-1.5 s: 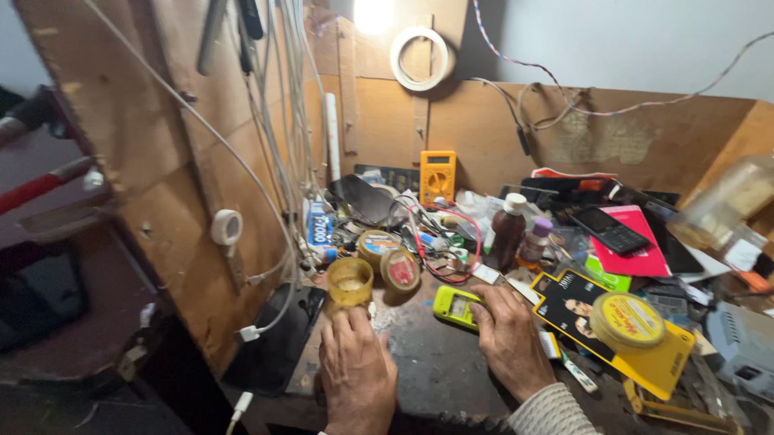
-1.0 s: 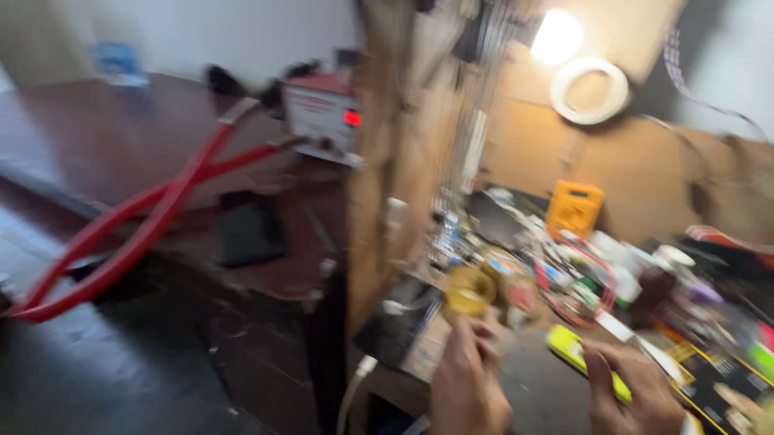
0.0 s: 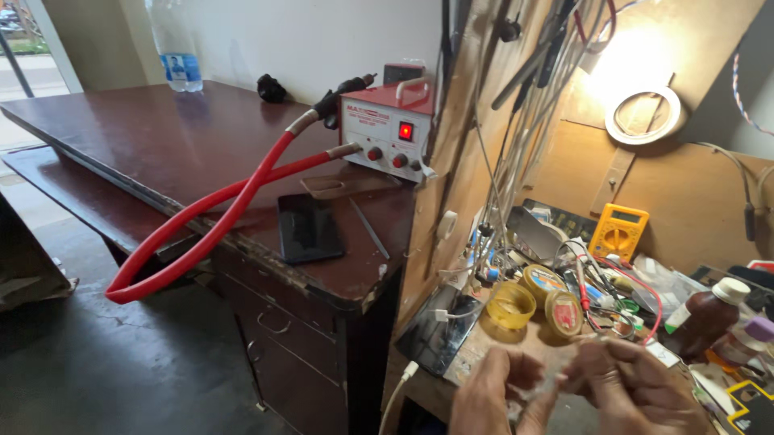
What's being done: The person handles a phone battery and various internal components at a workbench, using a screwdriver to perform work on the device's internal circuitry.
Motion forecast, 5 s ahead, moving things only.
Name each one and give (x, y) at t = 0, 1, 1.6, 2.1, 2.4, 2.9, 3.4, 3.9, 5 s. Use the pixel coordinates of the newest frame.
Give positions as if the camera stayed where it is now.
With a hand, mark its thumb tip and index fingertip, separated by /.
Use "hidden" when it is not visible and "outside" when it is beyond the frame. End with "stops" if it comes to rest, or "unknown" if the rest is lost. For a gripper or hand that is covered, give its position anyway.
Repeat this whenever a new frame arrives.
black touchscreen smartphone: (310, 227) (323, 208) (293, 265) (479, 379) (481, 375) (533, 350) (606, 318) (387, 301) (336, 237)
white charging cable: (559, 384) (422, 404) (457, 434) outside outside outside (636, 409) (451, 415) (381, 427)
left hand: (559, 377)/(532, 364) (347, 230)/(298, 201) (292, 283)/(307, 268) (469, 334)/(473, 314) (471, 318)/(480, 308) (539, 301)/(563, 312) (630, 268)/(652, 288) (381, 238)/(421, 256) (298, 195)/(316, 196)
right hand: (592, 347)/(588, 345) (377, 274)/(377, 271) (450, 355)/(451, 337) outside outside outside (647, 417)/(661, 413) (482, 382)/(517, 321) (320, 275)/(376, 228)

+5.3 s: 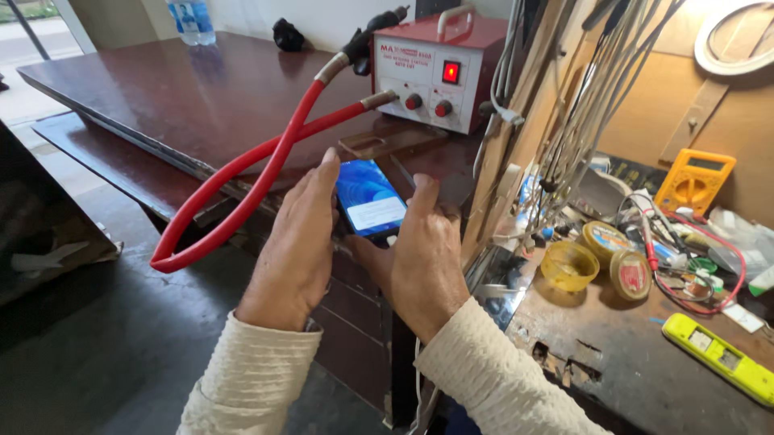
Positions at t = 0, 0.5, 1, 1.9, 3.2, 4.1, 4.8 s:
white charging cable: (418, 384) (425, 305) stops
lime green keypad phone: (722, 355) (722, 355) (722, 355) (754, 362) (725, 362) (720, 355) outside
left hand: (324, 158)/(346, 160) (334, 164)/(326, 150) outside (690, 377)/(701, 345) (697, 353)/(705, 353) (658, 359)/(691, 350) (747, 340)/(765, 323)
right hand: (353, 242)/(417, 178) (384, 276)/(440, 215) (772, 309)/outside (770, 387)/outside (723, 381)/(726, 370) (725, 369)/(729, 364) (754, 361)/outside

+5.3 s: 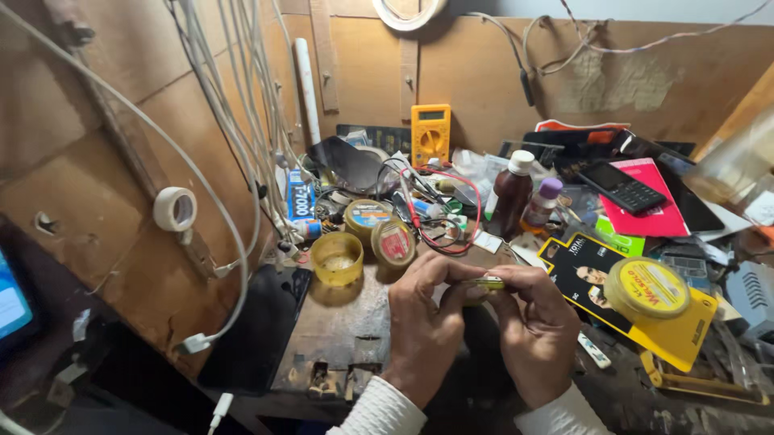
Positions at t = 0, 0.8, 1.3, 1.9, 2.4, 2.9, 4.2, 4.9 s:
lime green keypad phone: (484, 286) (476, 272) (468, 285) (463, 288) (464, 276) (468, 275) (448, 261) (443, 280)
round yellow Waxpol tin: (647, 290) (647, 290) (647, 290) (647, 290) (647, 290) (647, 290) (635, 289) (520, 285)
left hand: (467, 289)/(474, 277) (463, 272)/(473, 258) (454, 277)/(463, 273) (440, 277)/(452, 267) (463, 277)/(473, 262) (467, 273)/(470, 267) (455, 282)/(431, 235) (449, 307)/(426, 256)
right hand: (489, 291)/(496, 280) (482, 284)/(485, 271) (473, 285)/(473, 281) (464, 285)/(470, 277) (465, 283)/(478, 272) (465, 286)/(479, 282) (583, 291)/(603, 267) (493, 313)/(521, 254)

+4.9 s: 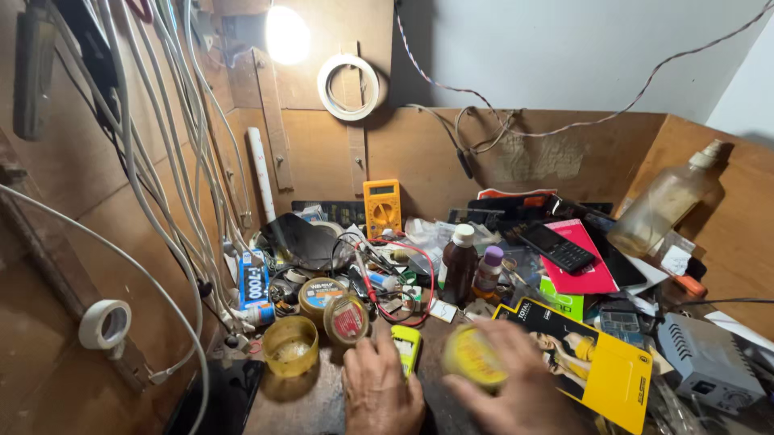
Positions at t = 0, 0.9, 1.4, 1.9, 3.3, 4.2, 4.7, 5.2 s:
lime green keypad phone: (404, 350) (402, 329) (415, 314) (406, 303) (435, 327) stops
white phone back cover: hidden hidden (483, 289) hidden (438, 327) stops
round yellow Waxpol tin: (476, 355) (441, 371) stops
left hand: (412, 379)/(385, 326) (410, 326)/(410, 315) (407, 297)/(422, 291) (387, 303)/(416, 291) (442, 363)/(443, 327) (429, 368)/(432, 322) (428, 352)/(426, 321) (417, 344)/(418, 309)
right hand: (455, 384)/(477, 318) (489, 308)/(488, 296) (482, 268)/(484, 260) (400, 291)/(417, 284) (465, 296)/(448, 295) (469, 315)/(455, 297) (480, 314)/(466, 300) (478, 315)/(464, 297)

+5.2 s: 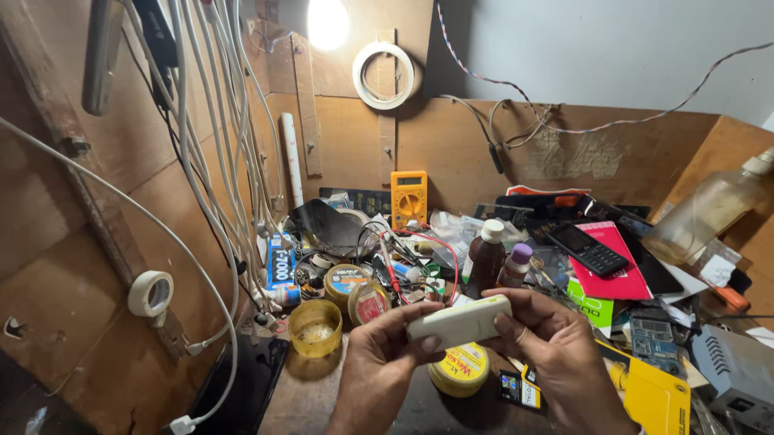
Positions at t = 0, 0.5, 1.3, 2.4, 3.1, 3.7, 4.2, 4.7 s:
lime green keypad phone: (460, 321) (453, 322) (456, 325) (450, 323) (438, 315) (423, 307) (416, 307) (399, 312)
white phone back cover: (460, 324) (453, 322) (456, 325) (450, 323) (441, 313) (425, 305) (420, 306) (434, 291)
left hand: (438, 340)/(440, 305) (425, 329)/(430, 309) (441, 352)/(444, 327) (442, 343)/(450, 318) (426, 307)/(440, 290) (418, 308)/(422, 285) (417, 307)/(406, 273) (396, 302)/(407, 285)
right hand: (500, 317)/(487, 297) (487, 325)/(486, 290) (466, 335)/(470, 297) (470, 330)/(484, 274) (472, 322)/(455, 322) (446, 332)/(441, 307) (437, 346)/(426, 303) (454, 317)/(441, 294)

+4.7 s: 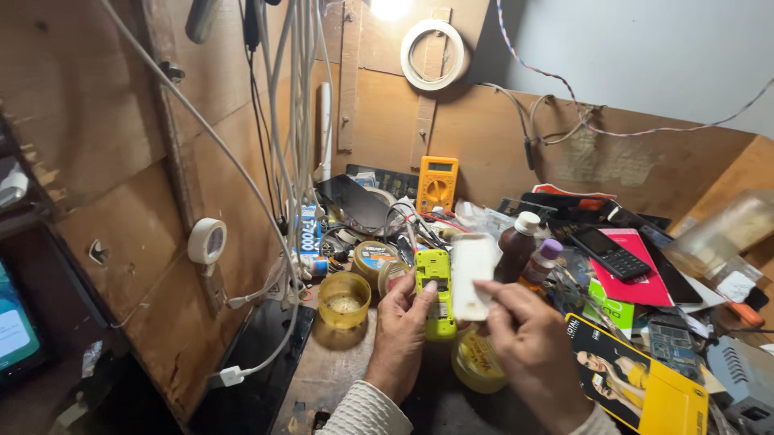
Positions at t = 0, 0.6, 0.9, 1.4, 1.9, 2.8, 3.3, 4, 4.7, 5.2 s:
lime green keypad phone: (434, 294) (435, 297) (448, 312) (450, 310) (467, 285) (481, 216) (494, 215) (501, 220) stops
white phone back cover: (473, 277) (462, 304) (452, 306) (451, 308) (468, 284) (481, 219) hidden hidden hidden hidden
round yellow Waxpol tin: (479, 360) (479, 360) (479, 360) (479, 360) (479, 360) (485, 354) (474, 351) (475, 358) (479, 356) (469, 339)
yellow and black battery package card: (633, 381) (633, 381) (633, 381) (633, 381) (633, 381) (633, 381) (633, 381) (633, 381) (622, 389) (563, 332)
left hand: (434, 283)/(444, 268) (420, 279)/(441, 261) (430, 281)/(461, 268) (457, 303)/(460, 264) (471, 317)/(474, 286) (472, 226)/(474, 209) (483, 218)/(486, 209) (447, 353)/(442, 319) (455, 357)/(445, 326) (517, 347)/(507, 340)
right hand: (491, 304)/(479, 281) (472, 283)/(469, 280) (462, 282)/(468, 268) (467, 278)/(464, 272) (491, 258)/(483, 252) (456, 354)/(489, 317) (441, 357)/(485, 318) (444, 383)/(498, 311) (606, 432)/(621, 336) (540, 379)/(590, 297)

